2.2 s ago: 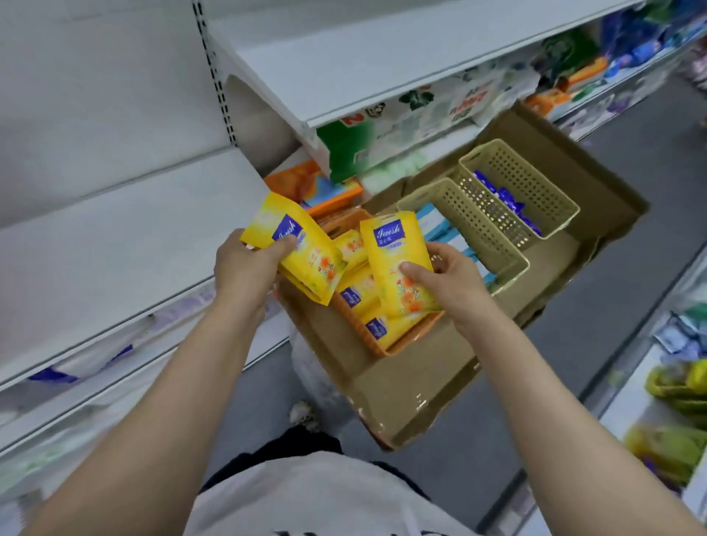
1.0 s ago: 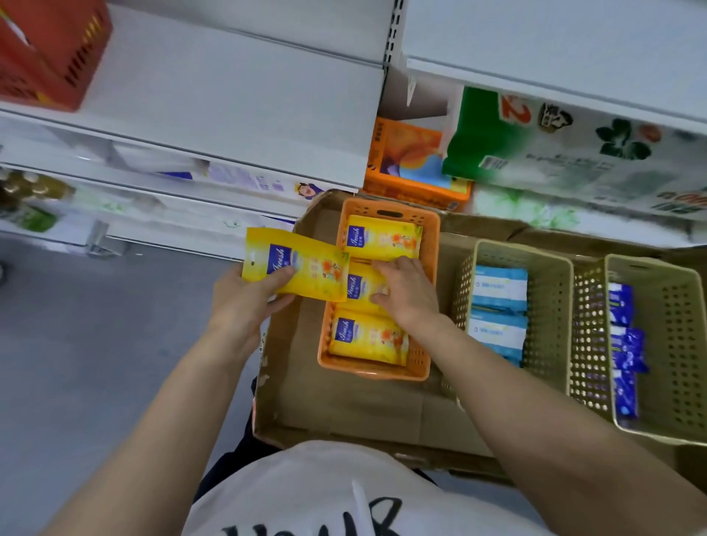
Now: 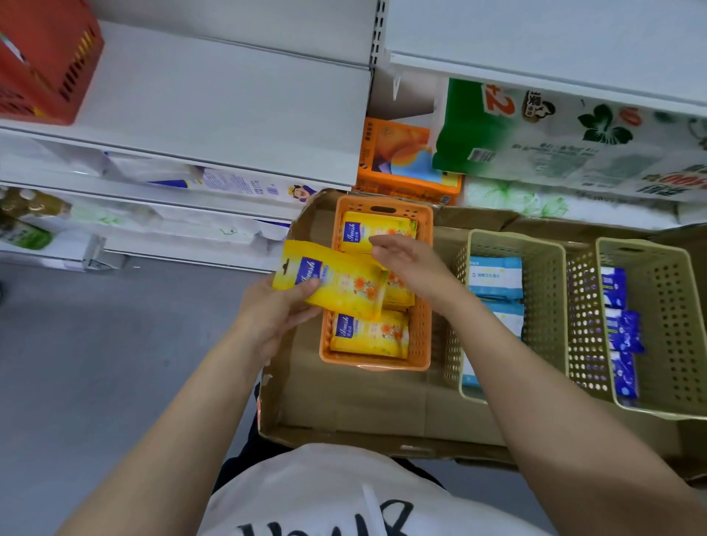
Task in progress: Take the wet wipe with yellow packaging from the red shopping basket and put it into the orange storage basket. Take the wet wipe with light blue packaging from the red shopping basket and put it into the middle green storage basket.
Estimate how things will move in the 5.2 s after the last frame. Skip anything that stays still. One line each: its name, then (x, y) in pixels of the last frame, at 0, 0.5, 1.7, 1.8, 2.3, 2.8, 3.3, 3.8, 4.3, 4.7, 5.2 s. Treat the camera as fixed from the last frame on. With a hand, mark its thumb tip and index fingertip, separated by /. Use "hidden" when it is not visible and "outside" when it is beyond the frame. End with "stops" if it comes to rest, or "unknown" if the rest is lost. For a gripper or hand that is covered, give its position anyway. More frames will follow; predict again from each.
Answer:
yellow wet wipe pack: (331, 281) (394, 326) (367, 332) (365, 333) (372, 336) stops
left hand: (320, 283)/(311, 275) (337, 292)/(328, 278) (336, 294)/(326, 282) (333, 292)/(324, 284) (90, 270)/(93, 244) outside outside outside outside outside outside
right hand: (373, 250)/(369, 240) (392, 318)/(394, 294) (364, 337)/(358, 303) (366, 335)/(362, 302) (292, 262)/(304, 224) outside outside outside outside outside outside

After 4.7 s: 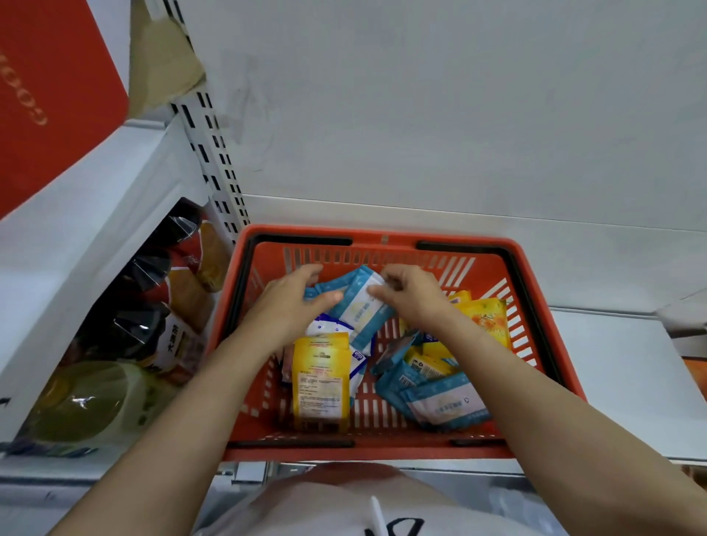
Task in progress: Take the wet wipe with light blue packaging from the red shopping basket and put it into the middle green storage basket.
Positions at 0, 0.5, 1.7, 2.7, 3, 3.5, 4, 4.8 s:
light blue wet wipe pack: (362, 305) (321, 286) (539, 401) outside outside outside outside outside
light blue wet wipe pack: (393, 354) (393, 354) (637, 469) outside outside outside outside outside
left hand: (342, 289)/(321, 259) (330, 283)/(314, 276) (558, 395)/(555, 381) outside outside outside outside outside
right hand: (371, 286)/(378, 295) (392, 279)/(398, 305) (633, 487)/(622, 441) outside outside outside outside outside

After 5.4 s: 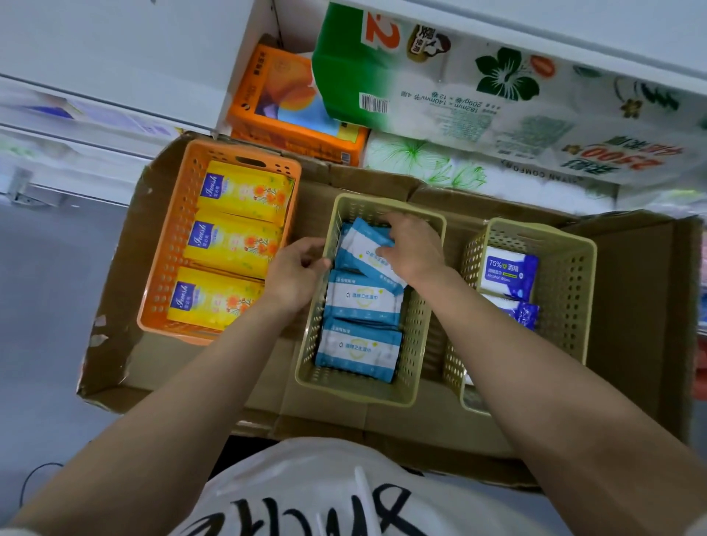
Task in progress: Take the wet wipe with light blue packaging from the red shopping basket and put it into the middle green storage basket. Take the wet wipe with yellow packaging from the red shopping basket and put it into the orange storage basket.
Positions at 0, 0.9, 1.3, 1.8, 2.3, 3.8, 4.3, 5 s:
light blue wet wipe pack: (373, 255) (369, 252) (381, 241) (369, 242) (369, 242) hidden hidden hidden
left hand: (326, 256)/(329, 240) (348, 241)/(341, 230) (326, 262)/(313, 235) (325, 280)/(321, 251) (325, 280)/(326, 250) outside outside outside
right hand: (381, 246)/(382, 222) (391, 239)/(434, 199) (395, 230)/(393, 224) (371, 262)/(367, 237) (375, 263)/(369, 235) outside outside outside

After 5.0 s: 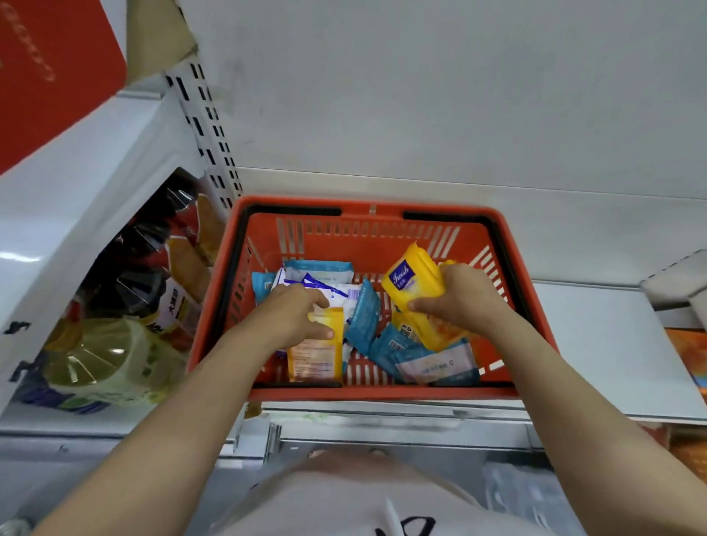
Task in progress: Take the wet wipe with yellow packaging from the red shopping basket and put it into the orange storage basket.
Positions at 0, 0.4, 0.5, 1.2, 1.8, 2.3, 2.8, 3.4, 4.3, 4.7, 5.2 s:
yellow wet wipe pack: (423, 292) (420, 291) (420, 288) (408, 298) (552, 365) outside outside outside stops
yellow wet wipe pack: (316, 345) (344, 299) (340, 287) (356, 294) (459, 356) outside outside outside outside outside outside
left hand: (333, 333)/(326, 304) (326, 275)/(324, 283) (327, 263)/(327, 272) (360, 311)/(349, 311) (464, 353)/(452, 300) outside outside outside outside outside outside
right hand: (407, 304)/(435, 296) (401, 290)/(413, 284) (402, 286)/(409, 281) (394, 285)/(394, 284) (557, 370)/(552, 348) outside outside outside outside outside outside

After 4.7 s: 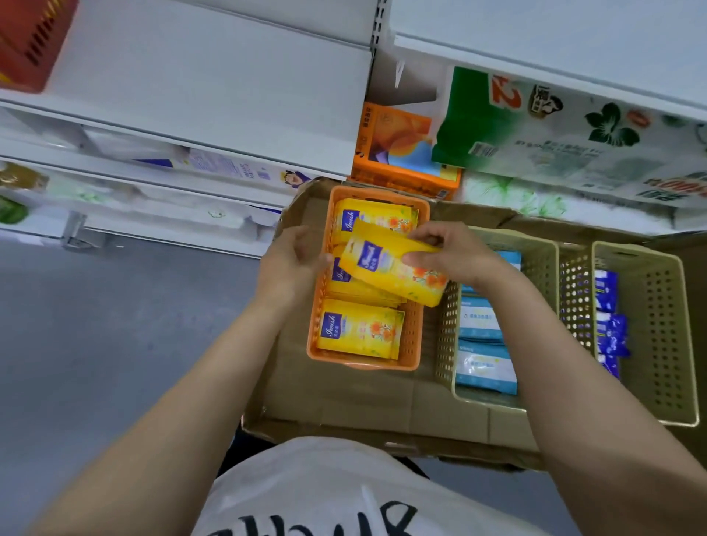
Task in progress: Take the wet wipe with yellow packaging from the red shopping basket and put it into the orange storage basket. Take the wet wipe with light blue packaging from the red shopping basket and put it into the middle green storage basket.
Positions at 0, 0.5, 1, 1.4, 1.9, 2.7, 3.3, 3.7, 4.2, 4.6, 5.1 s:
yellow wet wipe pack: (394, 263) (364, 274) stops
left hand: (332, 253)/(309, 229) (329, 281)/(323, 250) (326, 280)/(320, 250) (327, 278)/(320, 249) (156, 257)/(162, 228) outside outside outside outside outside outside
right hand: (402, 257)/(404, 238) (366, 260)/(369, 243) (354, 287)/(360, 247) (354, 288)/(359, 247) (317, 247)/(332, 215) outside outside outside outside outside outside

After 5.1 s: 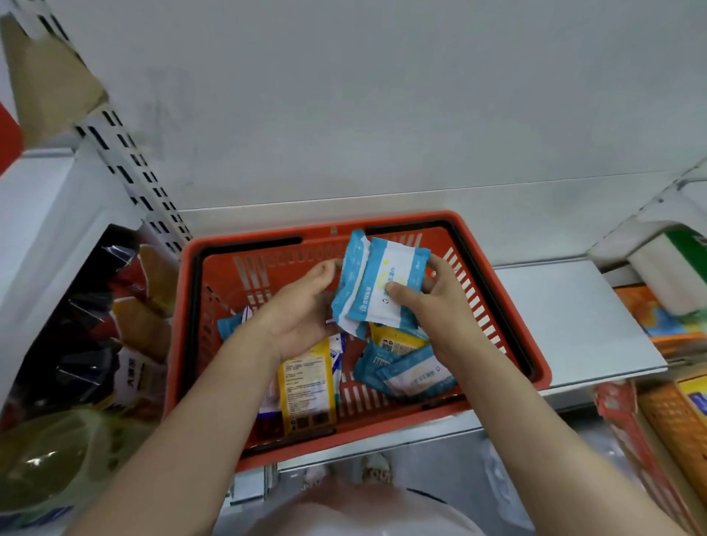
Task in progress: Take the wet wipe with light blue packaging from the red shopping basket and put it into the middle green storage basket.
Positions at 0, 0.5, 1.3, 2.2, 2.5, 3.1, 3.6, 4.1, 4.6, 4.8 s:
light blue wet wipe pack: (389, 285) (527, 326) outside outside outside outside stops
light blue wet wipe pack: (350, 283) (429, 321) outside outside outside outside outside outside outside outside
left hand: (341, 266)/(358, 271) (440, 322)/(431, 297) outside outside outside outside outside outside outside outside
right hand: (387, 289)/(413, 256) (530, 317)/(578, 311) outside outside outside outside outside outside outside outside

